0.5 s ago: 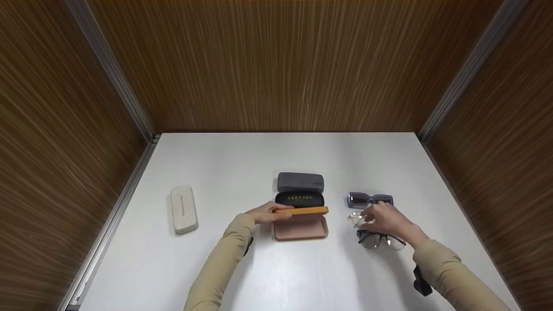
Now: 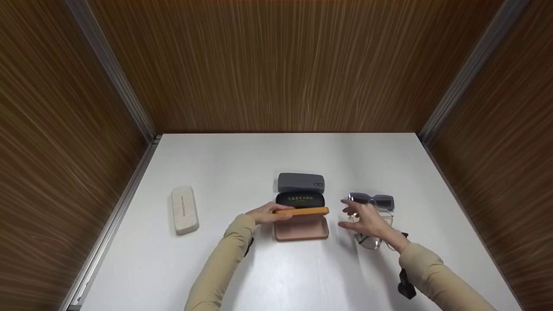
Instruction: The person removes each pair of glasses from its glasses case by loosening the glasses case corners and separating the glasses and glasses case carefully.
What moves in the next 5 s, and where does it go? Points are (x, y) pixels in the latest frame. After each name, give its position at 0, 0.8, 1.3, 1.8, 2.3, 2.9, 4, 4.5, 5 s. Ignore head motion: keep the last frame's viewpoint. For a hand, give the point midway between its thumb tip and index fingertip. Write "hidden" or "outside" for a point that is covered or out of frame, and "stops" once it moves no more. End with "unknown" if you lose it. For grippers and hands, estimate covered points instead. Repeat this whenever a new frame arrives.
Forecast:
left hand: (298, 210) (297, 210) (298, 210) (298, 210) (298, 209) (301, 210) (301, 219) (302, 223) (302, 225)
right hand: (344, 210) (327, 219) (323, 220) stops

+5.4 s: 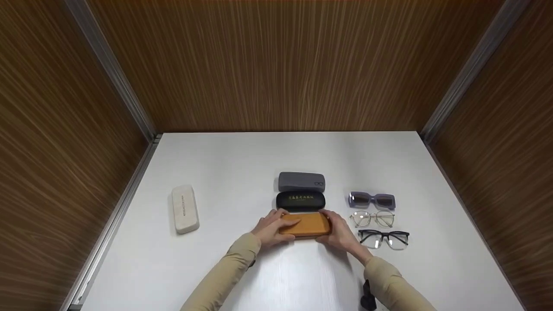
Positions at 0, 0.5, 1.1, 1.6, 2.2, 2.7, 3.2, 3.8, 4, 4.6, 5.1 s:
cream glasses case: (185, 209) (185, 209) (185, 209) (185, 209) (185, 209) (185, 209) (185, 207) (188, 205) (195, 204) (211, 210) (224, 220)
left hand: (303, 226) (304, 224) (305, 220) (305, 219) (277, 206) (223, 199) (199, 206) (191, 212) (192, 212) (200, 214) (213, 217)
right hand: (322, 223) (322, 222) (323, 218) (323, 217) (322, 212) (297, 210) (272, 210) (261, 216) (260, 218) (259, 219) (255, 222)

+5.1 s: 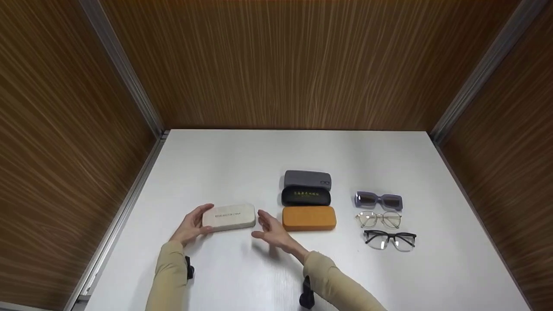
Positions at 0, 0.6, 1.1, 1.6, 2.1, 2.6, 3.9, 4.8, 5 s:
cream glasses case: (229, 217) (235, 221) (241, 226) (250, 230) (259, 236) (272, 241) (307, 240) stops
left hand: (218, 214) (223, 216) (229, 221) (238, 227) (247, 230) (258, 236) (294, 237) stops
right hand: (260, 220) (264, 223) (269, 226) (279, 232) (290, 242) (294, 232) (332, 243) stops

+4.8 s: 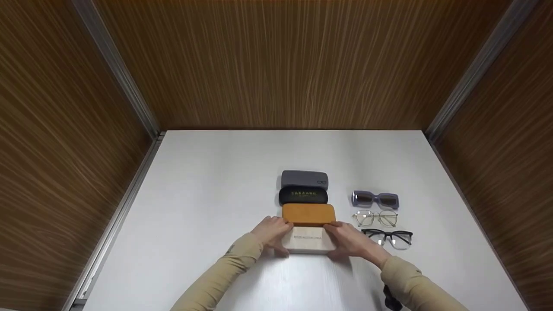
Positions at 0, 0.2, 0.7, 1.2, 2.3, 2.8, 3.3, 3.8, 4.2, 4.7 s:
left hand: (293, 240) (293, 241) (293, 242) (292, 242) (295, 234) (296, 232) (295, 230) (295, 225) stops

